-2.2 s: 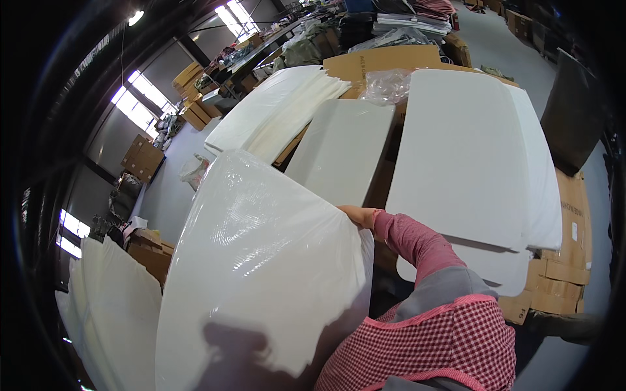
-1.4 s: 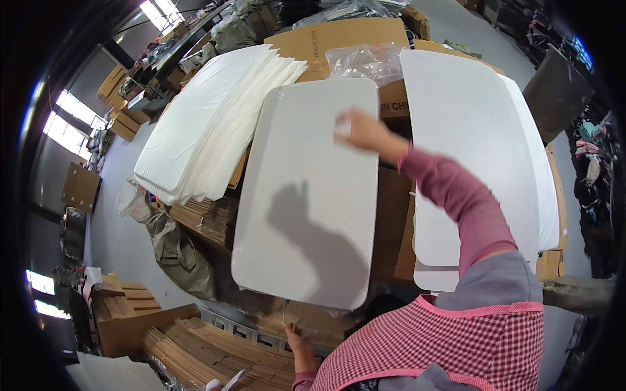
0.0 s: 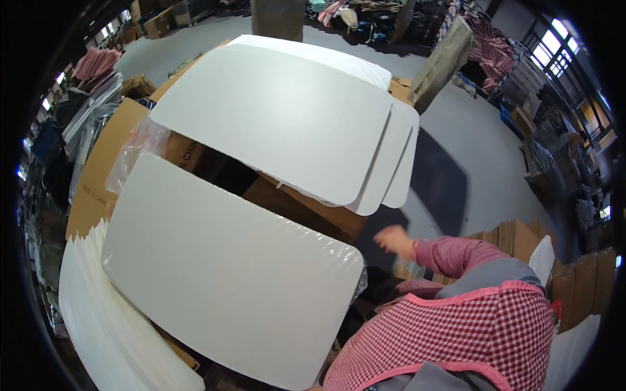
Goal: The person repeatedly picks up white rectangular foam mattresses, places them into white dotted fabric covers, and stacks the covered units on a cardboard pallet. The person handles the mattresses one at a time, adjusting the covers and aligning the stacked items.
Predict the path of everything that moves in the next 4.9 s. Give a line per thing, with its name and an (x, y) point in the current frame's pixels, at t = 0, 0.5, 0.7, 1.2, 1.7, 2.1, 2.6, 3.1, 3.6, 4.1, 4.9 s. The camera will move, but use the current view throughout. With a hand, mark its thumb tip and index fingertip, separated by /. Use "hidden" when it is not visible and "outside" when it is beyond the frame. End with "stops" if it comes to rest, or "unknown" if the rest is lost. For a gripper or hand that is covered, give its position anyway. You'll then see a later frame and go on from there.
stack of loose white boards: (284, 122) (301, 117) (296, 132) (276, 166) (261, 172) (205, 258) (186, 288) (184, 281) (181, 290) (186, 308) (181, 349)
white foam mattress: (323, 56) (323, 56) (333, 66) (318, 107) (324, 107) (274, 140) (268, 165) (294, 133) (291, 146) stops
left hand: (248, 368)/(252, 363) (256, 245)/(266, 247) (263, 197)/(282, 196) (237, 276)/(240, 267) (259, 311)/(243, 301) outside outside (208, 389)/(213, 380) (223, 383)/(216, 383) (209, 384)/outside outside
right hand: (375, 229)/(373, 238) (406, 168)/(401, 172) (402, 193)/(397, 198) (374, 116)/(380, 123) (348, 138)/(355, 146) (283, 196)/(296, 191) (369, 179)/(377, 176) (402, 108)/(411, 105) (299, 282)/(297, 251) (297, 305)/(296, 297) (316, 303)/(314, 298)

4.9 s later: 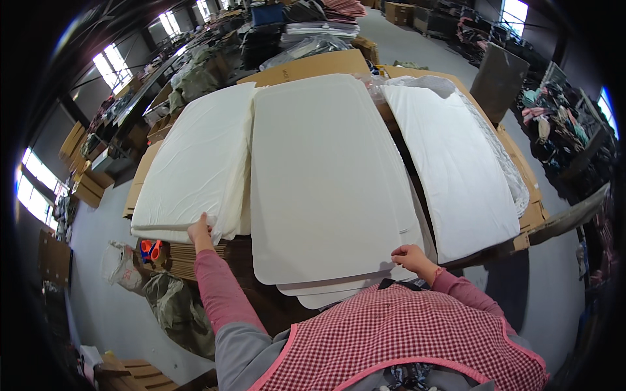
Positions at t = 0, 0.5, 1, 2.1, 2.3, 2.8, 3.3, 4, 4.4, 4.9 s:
stack of loose white boards: (323, 181) (512, 220) stops
white foam mattress: (455, 166) (455, 166) (455, 166) (455, 166) (452, 167) (446, 170) (437, 173) (371, 155) stops
white foam mattress: (196, 161) (274, 215) (300, 207) (369, 152) (412, 130) (523, 204) (557, 215) (543, 233) (542, 235) (464, 239)
white dotted fabric cover: (499, 156) (499, 156) (499, 156) (499, 156) (499, 156) (499, 156) (499, 156) (443, 153) (443, 142) (475, 138)
left hand: (203, 208)/(206, 221) (333, 264)/(339, 270) (255, 263)/(272, 264) (298, 227)/(307, 215) (328, 170)/(340, 162) (461, 213)/(442, 209) (383, 182)/(361, 176) (447, 216)/(446, 210) (452, 156)/(452, 160) (490, 112)/(485, 111)
right hand: (392, 258)/(392, 256) (366, 214)/(374, 215) (377, 232)/(394, 226) (483, 146)/(490, 160) (542, 130)/(544, 134) (583, 181)/(580, 190) (603, 239)/(596, 240) (597, 258)/(591, 259) (585, 272)/(580, 282) (520, 223)/(515, 232)

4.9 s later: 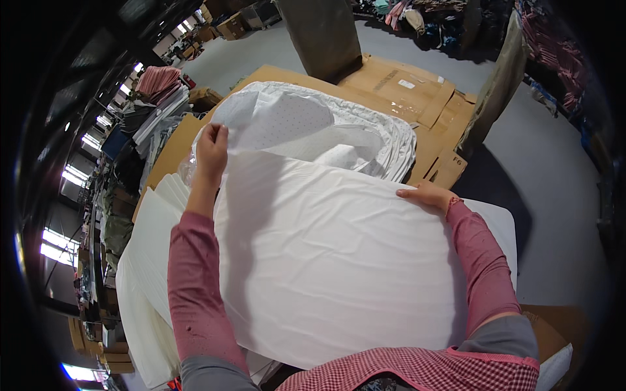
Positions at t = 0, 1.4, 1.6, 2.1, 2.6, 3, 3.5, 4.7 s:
white foam mattress: (342, 259) (434, 225) (434, 230) (451, 215) (327, 181) (300, 248) (335, 304) (305, 344)
white dotted fabric cover: (293, 127) (292, 167) (334, 165) (346, 171) (211, 58) (214, 113) (282, 213) (273, 228)
left hand: (227, 130)/(226, 131) (372, 120)/(368, 117) (293, 212)/(283, 213) (357, 274)/(363, 271) (155, 209)/(165, 204) (149, 240)/(156, 229) (232, 324)/(238, 319) (270, 319)/(283, 318)
right hand: (403, 192)/(411, 198) (428, 110)/(444, 115) (459, 120)/(463, 128) (447, 104)/(448, 110) outside (321, 47)/(318, 62) (422, 222)/(416, 226) (335, 335)/(336, 326)

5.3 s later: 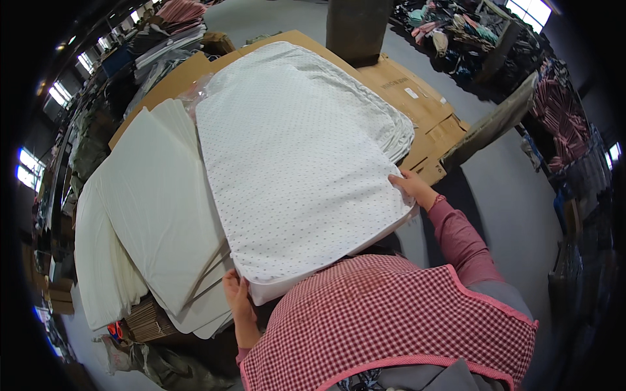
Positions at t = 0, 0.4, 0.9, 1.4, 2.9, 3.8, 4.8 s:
white foam mattress: (284, 283) (289, 285) (307, 246) (311, 255) (295, 166) (306, 166) (265, 173)
white dotted fabric cover: (298, 176) (291, 174) (286, 154) (294, 169) (295, 166) (306, 166) (265, 173)
left hand: (242, 276)/(239, 271) (220, 264)/(223, 259) (205, 231)/(210, 223) (222, 239)/(228, 238) (238, 259)/(257, 243) (281, 258)/(289, 257) (231, 257)/(236, 248)
right hand: (390, 178)/(390, 180) (409, 211)/(395, 212) (378, 211)/(369, 207) (332, 234)/(326, 232) (313, 245)/(307, 244) (397, 220)/(396, 221) (385, 211)/(387, 210)

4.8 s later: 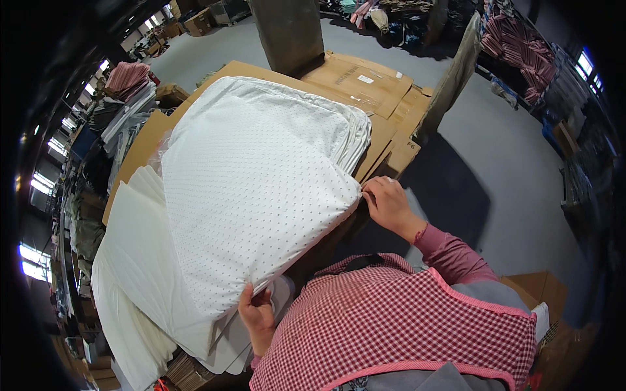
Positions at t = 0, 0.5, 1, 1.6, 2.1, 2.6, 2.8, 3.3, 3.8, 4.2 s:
white foam mattress: (147, 269) (147, 269) (147, 269) (147, 269) (147, 269) (147, 269) (147, 269) (147, 269) (147, 269) (123, 270)
white foam mattress: (249, 200) (229, 218) (228, 222) (307, 71) (389, 54) (396, 90) stops
white dotted fabric cover: (249, 200) (229, 218) (228, 222) (307, 71) (389, 54) (396, 90) stops
left hand: (242, 285)/(245, 276) (224, 284)/(224, 273) (235, 307)/(237, 294) (280, 171)/(281, 159) (321, 183)/(295, 170) (321, 179)/(292, 167) (323, 180)/(296, 167) (250, 220)/(246, 223) (155, 343)/(158, 346) (164, 326)/(166, 331)
right hand: (367, 196)/(369, 194) (335, 235)/(337, 234) (270, 216)/(266, 197) (375, 136)/(373, 122) (407, 76)/(407, 75) (412, 135)/(414, 137) (404, 124)/(404, 124) (326, 139)/(322, 138) (250, 239)/(248, 233) (227, 269)/(234, 263)

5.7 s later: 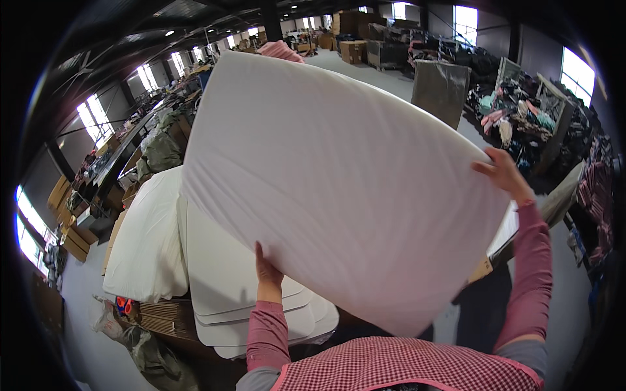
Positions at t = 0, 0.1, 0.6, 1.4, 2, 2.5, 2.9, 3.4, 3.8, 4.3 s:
white foam mattress: (342, 186) (382, 178) (484, 253) (446, 271) (396, 282) (474, 278) (489, 284) (491, 285) (485, 280) (403, 300)
white dotted fabric cover: hidden hidden (360, 192) (355, 167) (357, 165) (360, 189) (356, 195) (362, 196) (365, 195) (384, 180)
left hand: (263, 244)/(278, 238) (303, 242)/(317, 236) (406, 283)/(401, 269) (363, 184)/(362, 189) (361, 172)/(352, 176) (367, 211)/(364, 212) (383, 254)/(394, 248) (361, 188)/(371, 194) (394, 247)/(392, 246) (398, 174)/(394, 172)
right hand: (473, 168)/(487, 167) (517, 178)/(520, 176) (548, 216)/(544, 220) (520, 246)/(515, 261) (455, 236)/(458, 246) (554, 260)/(546, 267) (561, 272)/(553, 282) (559, 273)/(552, 281) (557, 274)/(549, 282) (444, 246)/(447, 256)

